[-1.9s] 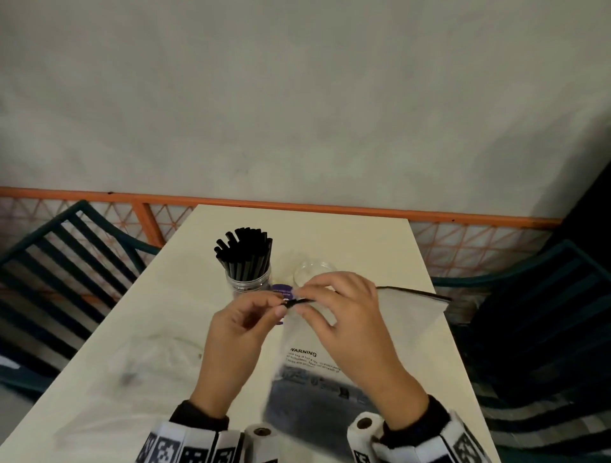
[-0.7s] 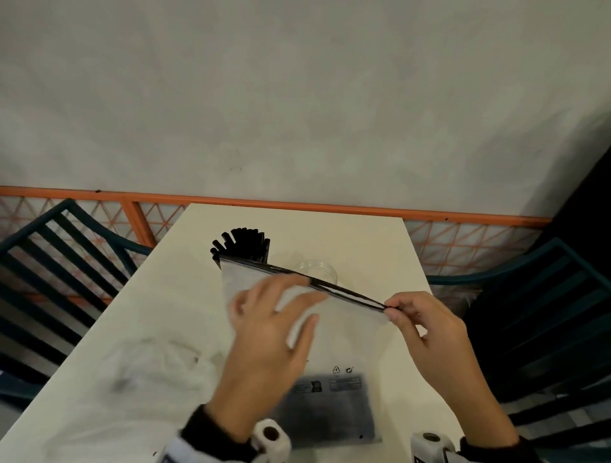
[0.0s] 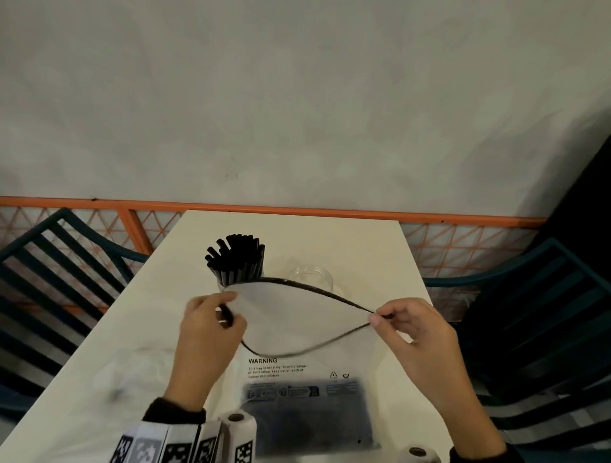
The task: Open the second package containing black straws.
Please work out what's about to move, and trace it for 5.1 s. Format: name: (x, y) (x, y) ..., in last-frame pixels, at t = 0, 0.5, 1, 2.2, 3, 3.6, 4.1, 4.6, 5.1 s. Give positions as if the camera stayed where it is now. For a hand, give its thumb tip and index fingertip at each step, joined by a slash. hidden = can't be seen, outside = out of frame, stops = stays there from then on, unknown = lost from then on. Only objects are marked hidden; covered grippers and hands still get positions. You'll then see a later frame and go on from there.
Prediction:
frosted zip bag with warning print: (305, 368) (309, 378) (311, 387) (314, 367) (318, 367) (317, 362) (313, 375) (317, 375) (318, 383)
bundle of thin black straws: (307, 417) (305, 418) (312, 420) (314, 402) (328, 400) (319, 391) (313, 411) (317, 401) (318, 381)
left hand: (241, 317)/(239, 295) (242, 342)/(262, 328) (262, 351)/(252, 344) (246, 334)/(243, 328) (248, 337)/(255, 334) (255, 359)/(250, 354) (271, 358)/(282, 353) (257, 364)/(248, 351) (265, 358)/(279, 378)
right hand: (371, 320)/(378, 317) (367, 325)/(366, 311) (360, 336)/(359, 324) (381, 325)/(377, 320) (383, 348)/(354, 325) (379, 337)/(376, 326) (363, 346)/(353, 343) (375, 355)/(371, 351) (369, 358)/(362, 359)

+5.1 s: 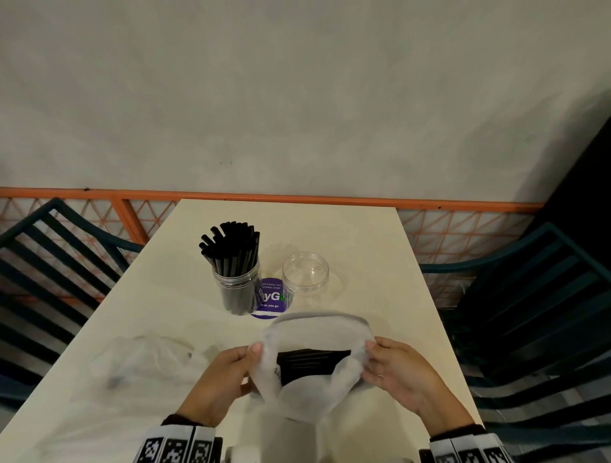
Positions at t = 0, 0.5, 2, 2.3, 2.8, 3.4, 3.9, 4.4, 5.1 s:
frosted zip bag with warning print: (313, 368) (320, 367) (310, 370) (310, 373) (318, 383) (314, 391) (316, 390) (316, 381) (310, 367)
bundle of thin black straws: (313, 366) (309, 380) (311, 368) (308, 372) (316, 384) (314, 400) (315, 395) (316, 376) (305, 358)
left hand: (261, 344)/(274, 363) (259, 340)/(260, 350) (258, 354)/(255, 352) (257, 362)/(254, 359) (250, 364)/(248, 365) (248, 380)/(237, 357) (256, 367)/(268, 362) (257, 382)/(272, 345) (280, 353)/(297, 319)
right hand: (364, 342)/(357, 344) (373, 342)/(366, 341) (360, 357)/(359, 362) (361, 363)/(360, 353) (390, 369)/(383, 369) (373, 377)/(379, 358) (372, 368)/(377, 361) (377, 370)/(356, 354) (294, 370)/(287, 324)

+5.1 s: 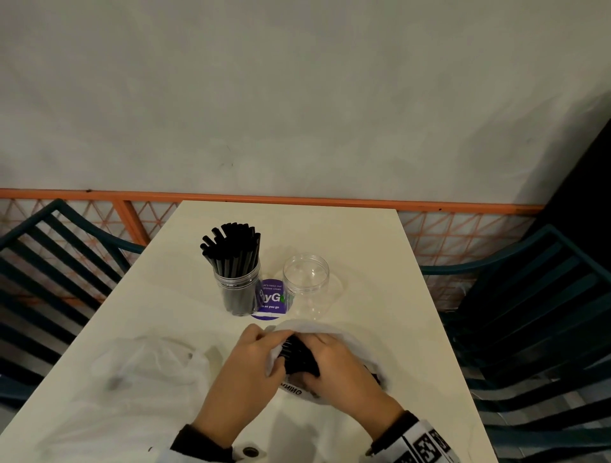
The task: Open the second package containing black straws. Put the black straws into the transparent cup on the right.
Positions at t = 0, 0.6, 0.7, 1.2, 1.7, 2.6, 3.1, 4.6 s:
frosted zip bag with warning print: (310, 368) (329, 347) (332, 350) (335, 363) (329, 367) (335, 366) (320, 370) (314, 375)
bundle of thin black straws: (305, 359) (342, 347) (340, 351) (335, 363) (342, 362) (357, 351) (345, 351) (316, 339)
left hand: (281, 354)/(298, 320) (288, 340)/(283, 294) (292, 335)/(295, 295) (295, 341)/(293, 346) (304, 341)/(295, 348) (308, 335)/(301, 341) (295, 346)/(297, 345) (274, 342)/(267, 317)
right hand: (294, 371)/(287, 325) (333, 352)/(338, 307) (337, 355)/(337, 312) (349, 351)/(340, 330) (331, 362)/(330, 339) (341, 358)/(343, 322) (326, 376)/(346, 323) (355, 364)/(347, 344)

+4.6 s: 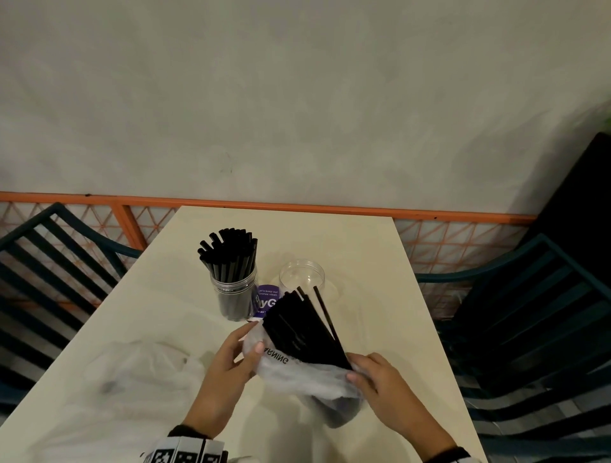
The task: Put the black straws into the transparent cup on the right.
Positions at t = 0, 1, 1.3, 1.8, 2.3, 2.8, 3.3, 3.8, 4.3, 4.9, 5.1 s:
frosted zip bag with warning print: (307, 380) (305, 364) (288, 361) (295, 360) (322, 366) (315, 372) (340, 354) (370, 234) (352, 226) (311, 231) (310, 241)
bundle of thin black straws: (310, 344) (315, 324) (291, 317) (299, 316) (326, 322) (325, 352) (329, 323) (336, 251) (327, 257) (303, 267) (305, 271)
left hand: (269, 346)/(262, 321) (291, 371)/(287, 348) (282, 349)/(266, 334) (292, 361)/(289, 355) (319, 350)/(330, 345) (330, 304)/(329, 295) (327, 288)/(336, 280) (324, 266)/(296, 235) (319, 278)/(295, 259) (305, 278)/(284, 232) (291, 269)/(287, 234)
right hand: (349, 370)/(342, 349) (341, 370)/(343, 371) (301, 353)/(313, 348) (306, 366)/(315, 339) (322, 374)/(329, 345) (315, 369)/(323, 344) (354, 355)/(353, 331) (357, 251)/(352, 230) (338, 249)/(328, 230) (315, 265)/(297, 263) (338, 276)/(318, 242)

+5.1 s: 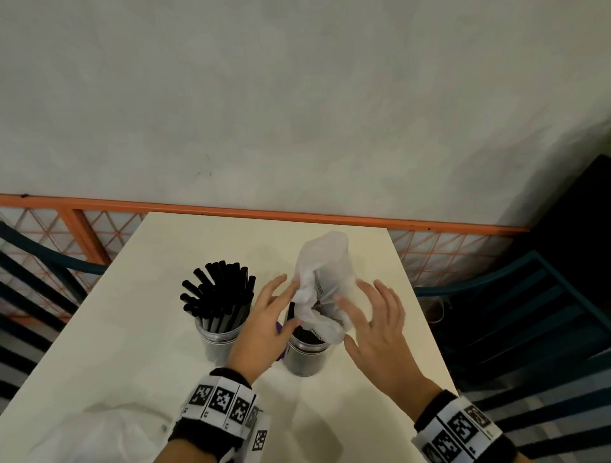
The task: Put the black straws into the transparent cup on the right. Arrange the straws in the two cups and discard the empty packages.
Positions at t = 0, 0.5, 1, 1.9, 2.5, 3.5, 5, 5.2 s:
frosted zip bag with warning print: (323, 284) (325, 241) (278, 403) outside outside outside hidden hidden
bundle of thin black straws: (311, 325) (311, 325) (311, 325) (311, 325) (311, 325) (311, 325) (311, 325) (313, 306)
left hand: (299, 318)/(296, 276) (317, 267)/(300, 261) (255, 443)/(249, 400) outside outside outside (333, 376)/(289, 314) (332, 344)/(295, 277)
right hand: (355, 326)/(336, 291) (383, 279)/(372, 246) (307, 412)/(302, 387) outside/(149, 433) outside/(140, 441) outside (323, 358)/(350, 291) (305, 347)/(337, 272)

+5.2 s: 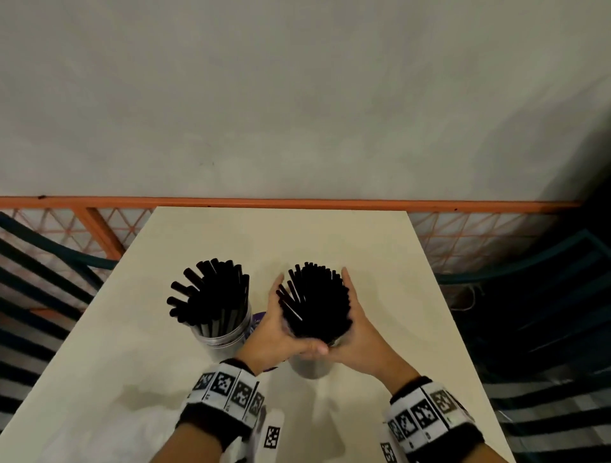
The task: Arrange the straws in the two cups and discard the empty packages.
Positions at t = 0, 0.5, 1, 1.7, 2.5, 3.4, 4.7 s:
left hand: (331, 354)/(294, 274) (331, 345)/(297, 264) (339, 319)/(312, 266) (318, 367)/(274, 283) (214, 336)/(185, 254) (218, 319)/(198, 267) outside
right hand: (302, 355)/(341, 267) (301, 340)/(329, 277) (293, 313)/(304, 274) (316, 361)/(358, 289) (181, 339)/(223, 262) (181, 322)/(194, 275) outside

